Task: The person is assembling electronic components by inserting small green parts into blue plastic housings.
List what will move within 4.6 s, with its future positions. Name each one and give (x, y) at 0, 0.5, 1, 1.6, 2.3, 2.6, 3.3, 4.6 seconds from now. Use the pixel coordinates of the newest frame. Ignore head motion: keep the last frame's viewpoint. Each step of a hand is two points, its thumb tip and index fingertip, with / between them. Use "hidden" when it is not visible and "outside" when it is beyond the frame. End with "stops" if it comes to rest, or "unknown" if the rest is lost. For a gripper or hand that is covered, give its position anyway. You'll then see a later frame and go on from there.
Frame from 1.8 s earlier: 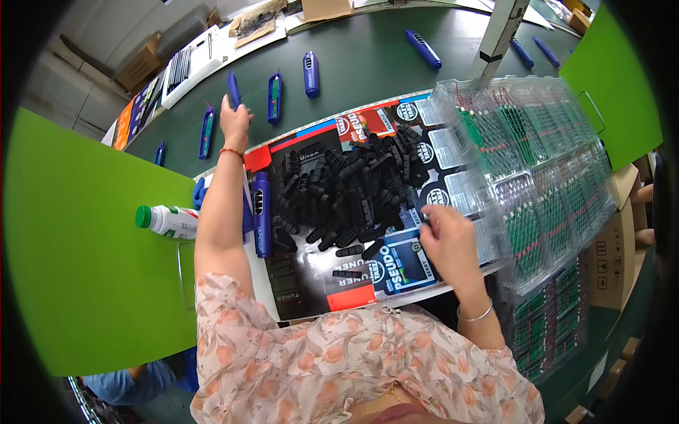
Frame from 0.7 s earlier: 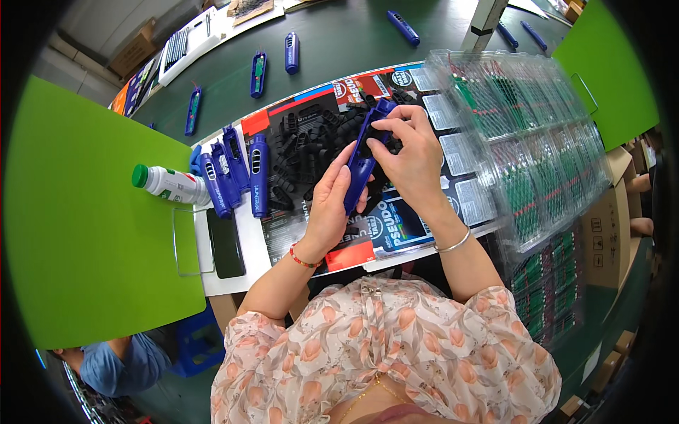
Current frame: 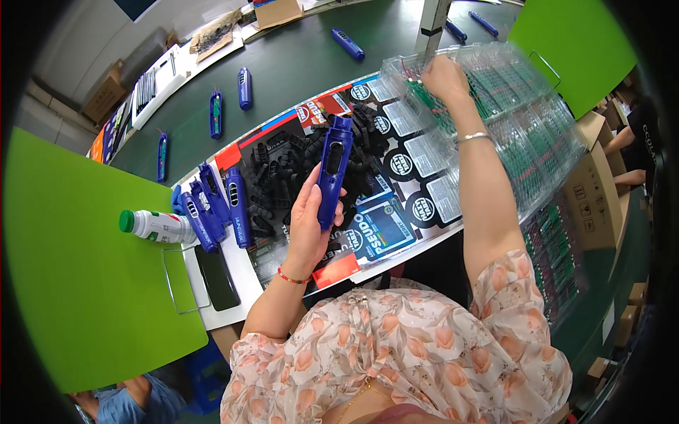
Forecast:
blue plastic housing: (334, 170) (305, 172) (302, 168) (315, 179) (293, 150) (240, 99) (203, 130) (203, 130)
blue plastic housing: (245, 88) (245, 88) (245, 88) (245, 88) (245, 88) (245, 88) (202, 104) (331, 169)
green circuit board: (424, 93) (402, 74) (314, 176) (309, 180) (292, 145) (239, 92) (203, 127) (203, 127)
black rubber button strip: (334, 158) (320, 157) (322, 153) hidden hidden hidden hidden hidden
black rubber button strip: hidden hidden hidden hidden hidden hidden (392, 157) (341, 161)
left hand: (317, 185)/(321, 163) (305, 186)/(309, 164) (304, 184)/(311, 161) (315, 189)/(321, 167) (304, 170)/(298, 149) (240, 104)/(234, 97) (202, 125)/(194, 119) (314, 183)/(328, 167)
right hand: (429, 75)/(432, 71) (417, 55)/(422, 40) (345, 153)/(344, 133) (333, 162)/(330, 148) (342, 155)/(355, 108) (386, 159)/(385, 148) (394, 164)/(395, 150) (342, 171)/(351, 162)

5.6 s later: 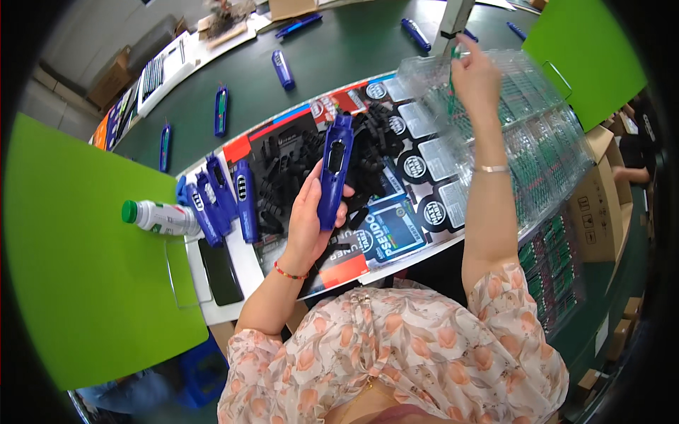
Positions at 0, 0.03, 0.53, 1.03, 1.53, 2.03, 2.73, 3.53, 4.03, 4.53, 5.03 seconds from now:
blue plastic housing: (335, 170) (332, 170) (333, 171) (332, 170) (332, 171) (329, 169) (317, 155) (275, 69) (251, 90) stops
blue plastic housing: (283, 69) (283, 69) (283, 69) (283, 69) (283, 69) (283, 69) (283, 69) (283, 69) (223, 80) (319, 154) (339, 179)
green circuit board: (453, 79) (444, 81) (348, 179) (343, 179) (338, 178) (333, 178) (317, 149) (276, 67) (251, 86) stops
black rubber button strip: hidden hidden hidden hidden hidden hidden hidden hidden (401, 153) (341, 139) (345, 161)
left hand: (315, 178)/(326, 158) (315, 178)/(326, 159) (320, 177)/(333, 157) (319, 179)/(332, 156) (318, 177)/(330, 156) (313, 174)/(326, 156) (315, 167)/(316, 151) (262, 84)/(258, 79) (225, 101)/(212, 96) (298, 158)/(320, 151) (324, 178)/(333, 159)
right hand: (454, 59)/(457, 44) (447, 62)/(450, 46) (367, 154)/(371, 137) (362, 152)/(365, 139) (355, 153)/(360, 142) (351, 152)/(355, 142) (353, 147)/(369, 108) (398, 159)/(399, 146) (410, 160)/(408, 150) (357, 141)/(354, 129) (350, 163)/(349, 150)

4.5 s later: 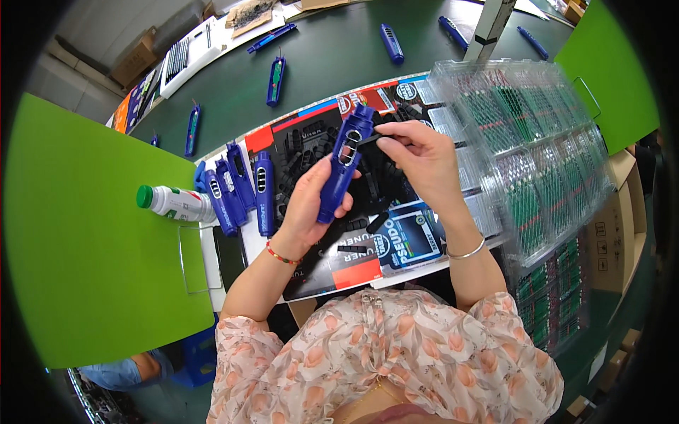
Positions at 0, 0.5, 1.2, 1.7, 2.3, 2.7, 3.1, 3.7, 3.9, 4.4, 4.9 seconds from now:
blue plastic housing: (345, 162) (363, 184) (377, 188) (373, 188) (368, 188) (356, 187) (351, 184) (349, 184) (347, 187) (346, 188) (356, 185)
green circuit board: hidden hidden hidden (508, 103) (496, 67) (365, 193) (359, 196) (349, 194) (348, 196) (349, 196) (356, 182)
black rubber button strip: (367, 140) (369, 164) (370, 168) (368, 168) (365, 167) (365, 166) (361, 165) (359, 162) (357, 164) (358, 162) hidden
left hand: (321, 155)/(345, 150) (346, 179)/(357, 159) (351, 180)/(361, 162) unknown
right hand: (383, 144)/(382, 132) (374, 166)/(374, 152) (391, 145)/(396, 143) (524, 95)/(524, 91) (502, 65)/(506, 39) (393, 161)/(392, 134) (381, 170)/(379, 146) (373, 167)/(369, 146) stops

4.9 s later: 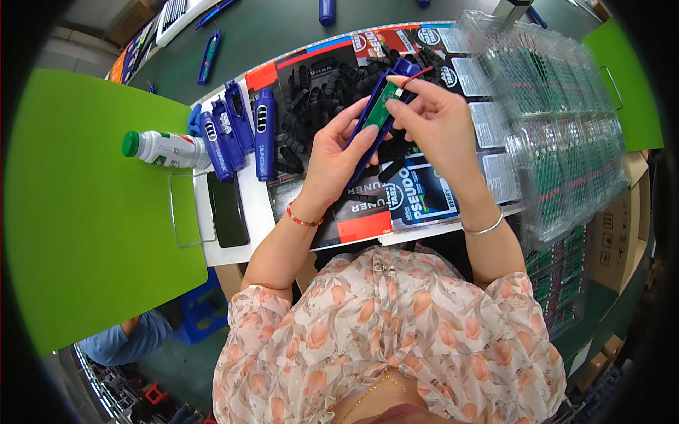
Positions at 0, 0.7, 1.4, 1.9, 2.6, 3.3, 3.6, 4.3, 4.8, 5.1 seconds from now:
blue plastic housing: (377, 119) (257, 19) (185, 73) stops
blue plastic housing: (327, 11) (327, 11) outside (400, 78) (436, 161) (448, 159) (442, 151) (417, 135) (404, 150) (406, 152)
green circuit board: (379, 112) (257, 14) (184, 70) stops
green circuit board: hidden hidden hidden hidden hidden hidden hidden (571, 68) (423, 177) (414, 174)
black rubber button strip: hidden hidden (448, 101) (414, 70) (432, 120) (438, 126) (418, 121) (408, 107) (406, 111) (407, 114)
left hand: (371, 126)/(370, 98) (249, 32)/(246, 25) (306, 15)/(292, 1) (368, 74)/(379, 56) (408, 136)/(414, 108) (414, 142)/(422, 114) (400, 132)/(406, 106) (387, 121)/(395, 96) (385, 127)/(394, 99) (384, 132)/(393, 101)
right hand: (391, 106)/(391, 80) (470, 118)/(471, 108) (457, 117)/(458, 100) (416, 71)/(424, 54) (432, 125)/(444, 111) (437, 137)/(446, 123) (527, 53)/(528, 49) (562, 40)/(563, 32) (446, 119)/(444, 88) (433, 122)/(429, 93)

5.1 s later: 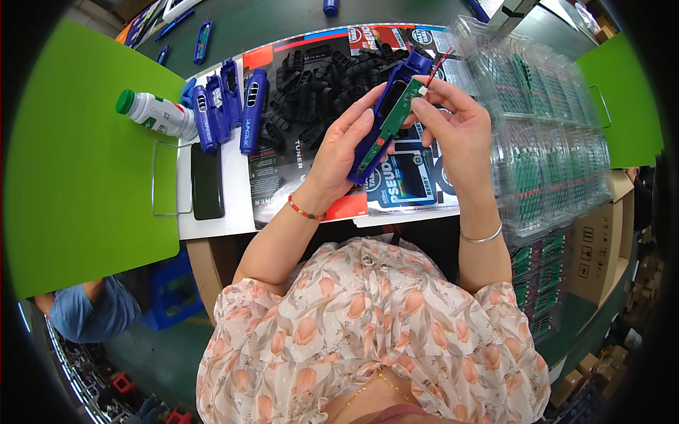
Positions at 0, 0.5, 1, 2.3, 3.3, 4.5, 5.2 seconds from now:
blue plastic housing: (386, 114) (378, 112) (373, 115) (253, 24) (188, 46) stops
blue plastic housing: (330, 6) (330, 6) (330, 6) (330, 6) (347, 21) (399, 110) (406, 109)
green circuit board: (392, 125) (377, 122) (370, 122) (260, 9) (188, 44) stops
black rubber button strip: hidden hidden hidden (423, 84) (434, 90) (398, 97) (393, 99)
left hand: (368, 111)/(380, 87) (364, 112)/(375, 85) (362, 110)/(372, 88) (250, 25)/(247, 17) (328, 32)/(340, 23) (371, 110)/(384, 96) (367, 103)/(380, 83)
right hand: (416, 103)/(415, 78) (404, 101)/(403, 77) (397, 100)/(397, 77) (427, 93)/(430, 78) (442, 93)/(442, 86) (401, 103)/(410, 89) (534, 58)/(539, 62)

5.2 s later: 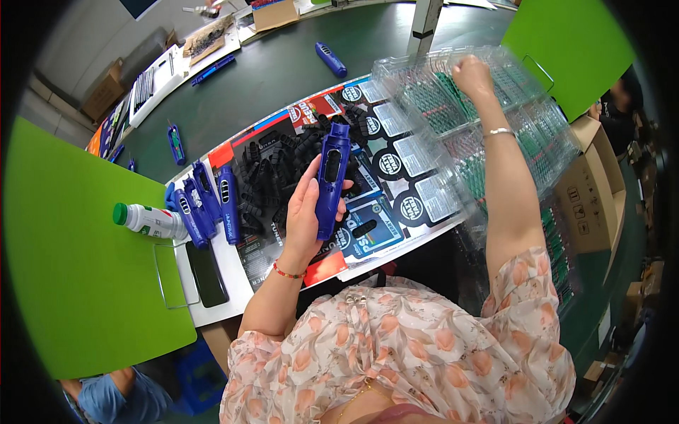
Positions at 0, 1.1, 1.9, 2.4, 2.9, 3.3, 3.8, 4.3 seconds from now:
blue plastic housing: (332, 180) (321, 177) (322, 179) (321, 176) (216, 109) (215, 112) (206, 123) (206, 123)
blue plastic housing: (330, 58) (330, 58) (330, 58) (330, 58) (330, 58) (330, 58) (283, 59) (309, 146)
green circuit board: (451, 87) (329, 186) (321, 188) (317, 166) (216, 102) (215, 108) (206, 119) (206, 119)
left hand: (311, 179)/(319, 156) (304, 179)/(312, 156) (308, 180)/(314, 158) (320, 182)/(311, 155) (217, 109)/(210, 100) (211, 116)/(208, 113) (275, 81)/(262, 70) (294, 151)/(298, 133)
right hand: (448, 67)/(454, 67) (340, 165)/(340, 143) (329, 166)/(329, 147) (332, 169)/(354, 116) (399, 183)/(396, 172) (376, 226)/(375, 208) (369, 226)/(370, 211) (366, 221)/(357, 218)

